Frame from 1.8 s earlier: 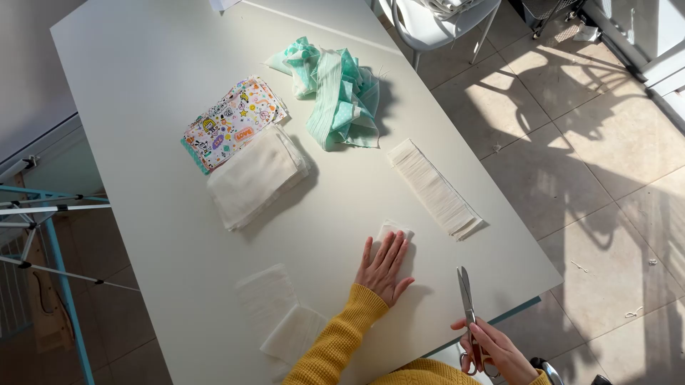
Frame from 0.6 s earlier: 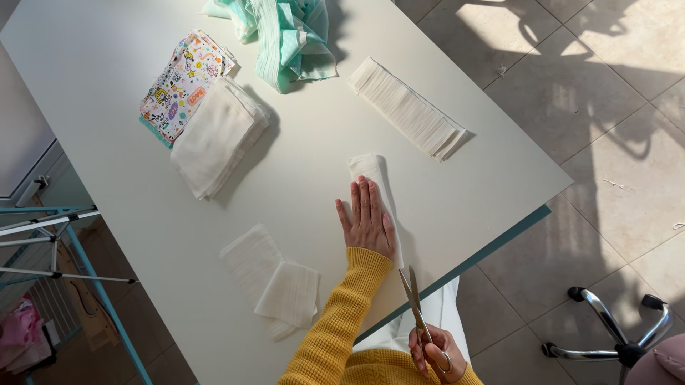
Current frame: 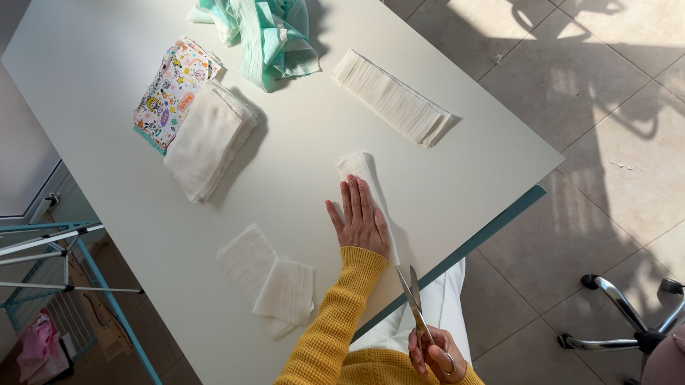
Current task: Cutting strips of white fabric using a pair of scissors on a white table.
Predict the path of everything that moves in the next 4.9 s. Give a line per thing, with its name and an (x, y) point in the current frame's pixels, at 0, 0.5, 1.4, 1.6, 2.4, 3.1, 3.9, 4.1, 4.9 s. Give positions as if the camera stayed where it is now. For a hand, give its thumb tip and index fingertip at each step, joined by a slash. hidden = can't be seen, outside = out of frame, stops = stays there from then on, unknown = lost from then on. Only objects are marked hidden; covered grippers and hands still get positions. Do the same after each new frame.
metal scissors: (418, 314) (410, 302) (408, 303) (408, 302) stops
white fabric strip: (372, 205) (372, 208) (374, 215) (375, 221) (377, 227) (379, 239) (378, 246) (379, 246) (379, 259)
left hand: (375, 212)/(357, 181) (375, 216)/(356, 184) (376, 222)/(356, 191) (377, 231)/(357, 198) (378, 234)/(360, 202) (381, 248)/(364, 215) (381, 256)/(364, 221) (382, 255)/(364, 221) (383, 271)/(367, 234)
right hand: (439, 344)/(415, 345) (428, 329)/(403, 329) (425, 330)/(405, 331) (426, 325)/(405, 329) (416, 328)/(408, 330) (420, 324)/(405, 327) (420, 320)/(404, 324) (417, 319)/(403, 324) (415, 325)/(403, 329)

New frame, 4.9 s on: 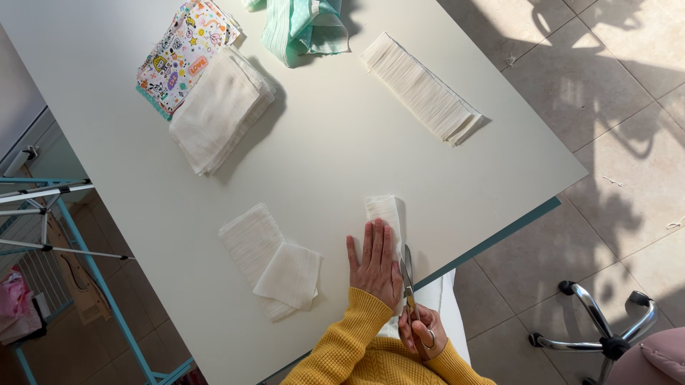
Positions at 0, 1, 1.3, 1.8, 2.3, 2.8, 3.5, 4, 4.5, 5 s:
metal scissors: (410, 293) (404, 282) (403, 281) (398, 271) (396, 269) (393, 260) (392, 241) (403, 179) (373, 171) (373, 171)
white fabric strip: (393, 253) (384, 254) (382, 254) (385, 256) (383, 257) (381, 258) (377, 252) (371, 247) (382, 142) (391, 92)
left hand: (394, 265)/(383, 227) (392, 265)/(380, 229) (385, 265)/(369, 228) (381, 246)/(373, 211) (382, 245)/(372, 211) (381, 246)/(372, 211) (378, 243)/(364, 208) (361, 211)/(354, 204) (363, 113)/(358, 107) (361, 103)/(342, 90)
right hand: (418, 321)/(404, 324) (418, 307)/(409, 313) (420, 308)/(410, 313) (417, 297)/(405, 304) (415, 289)/(405, 296) (411, 281)/(406, 288) (414, 261)/(412, 269) (447, 214)/(436, 186) (403, 193)/(400, 181) (438, 182)/(453, 181)

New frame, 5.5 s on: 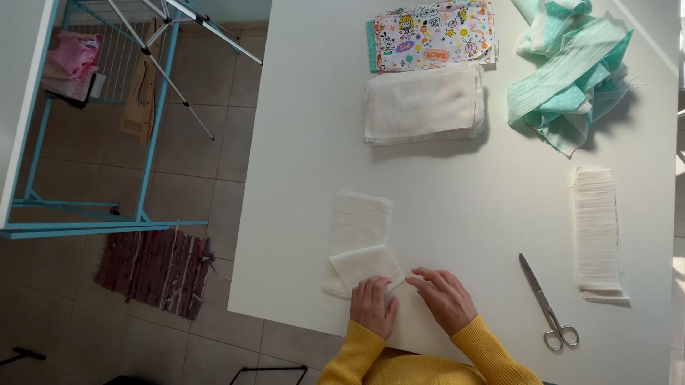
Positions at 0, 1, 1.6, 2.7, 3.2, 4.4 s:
metal scissors: (546, 307) (546, 307) (546, 307) (546, 307) (571, 313) (523, 375)
white fabric strip: (366, 268) (478, 271) (471, 264) (470, 263) (470, 261) (488, 258)
left hand: (396, 300)/(388, 280) (449, 263)/(465, 263) (425, 244)/(426, 239) (430, 226)/(419, 214) (446, 261)/(459, 266) (456, 286)/(479, 281)
right hand: (420, 291)/(411, 278) (490, 270)/(497, 266) (502, 310)/(510, 307) (518, 305)/(549, 307) (541, 328)/(561, 332) (470, 352)/(484, 349)

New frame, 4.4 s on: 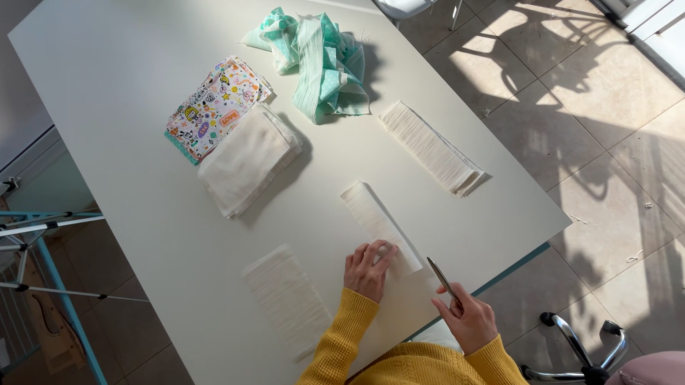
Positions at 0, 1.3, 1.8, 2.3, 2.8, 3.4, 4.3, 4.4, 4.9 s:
metal scissors: (448, 289) (418, 300) (418, 298) (419, 297) (472, 290) (456, 336) (451, 313) stops
white fabric strip: (381, 227) (381, 234) (382, 234) (382, 233) (385, 234) (400, 239) (408, 237) stops
left hand: (384, 264)/(392, 247) (381, 236)/(380, 211) (384, 240)/(380, 211) (386, 241)/(377, 209) (411, 261)/(372, 221) (420, 273)/(390, 224) (427, 287)/(397, 223) stops
right hand: (436, 302)/(443, 291) (417, 278)/(416, 271) (419, 277)/(416, 268) (422, 274)/(418, 267) (485, 295)/(464, 289) (475, 369)/(454, 368) (471, 336)/(440, 340) (465, 337)/(441, 341) (465, 339)/(441, 344)

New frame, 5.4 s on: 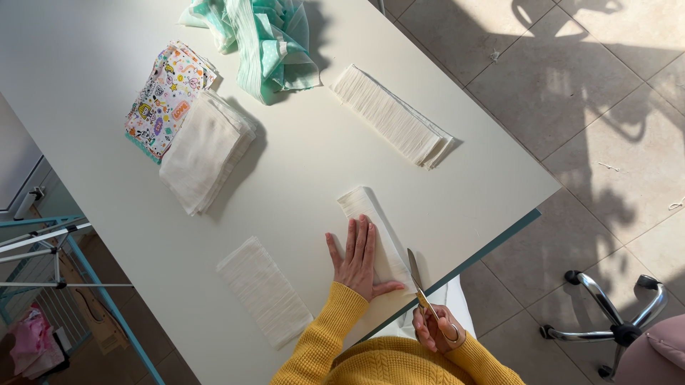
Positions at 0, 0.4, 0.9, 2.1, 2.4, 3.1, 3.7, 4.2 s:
metal scissors: (423, 297) (422, 299) (415, 298) (413, 297) (403, 284) (399, 281) (397, 274) (386, 259)
white fabric strip: (380, 240) (379, 242) (381, 257) (376, 259) stops
left hand: (406, 294)/(368, 227) (405, 295)/(366, 228) (408, 309)/(369, 242) (408, 310)/(363, 244) (406, 309)/(363, 245) (408, 307)/(360, 243) (407, 303)/(359, 242) (408, 301)/(358, 241)
right hand: (447, 316)/(422, 324) (439, 320)/(427, 327) (444, 316)/(418, 326) (442, 313)/(424, 326) (428, 298)/(413, 312) (422, 292)/(410, 308) (408, 289)/(407, 299) (399, 272)/(397, 287)

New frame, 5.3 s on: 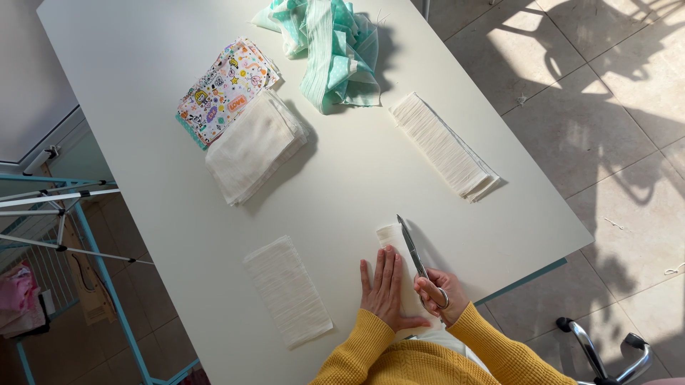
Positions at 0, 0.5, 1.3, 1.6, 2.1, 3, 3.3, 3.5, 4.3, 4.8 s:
metal scissors: (418, 265) (460, 241) (466, 256) stops
white fabric strip: (405, 278) (408, 273) (425, 173) (430, 161) stops
white fabric strip: (287, 292) (287, 292) (287, 292) (287, 292) (298, 301) (267, 297) (327, 262) (368, 260) (379, 251) (378, 249)
left hand: (430, 327)/(392, 256) (391, 238)/(380, 216) (404, 137)/(396, 128) (383, 169)/(372, 155) (326, 344)/(320, 341) (261, 333)/(255, 333) (274, 297)/(270, 300) (312, 288)/(311, 290) (332, 259)/(328, 260) (332, 258)/(327, 263)
right hand: (418, 278)/(418, 288) (483, 272)/(471, 241) (439, 203)/(446, 180) (443, 210)/(448, 187) (338, 340)/(329, 331) (294, 287)/(271, 285) (367, 251)/(363, 247) (410, 279)/(407, 273) (421, 244)/(423, 237) (417, 229)/(423, 225)

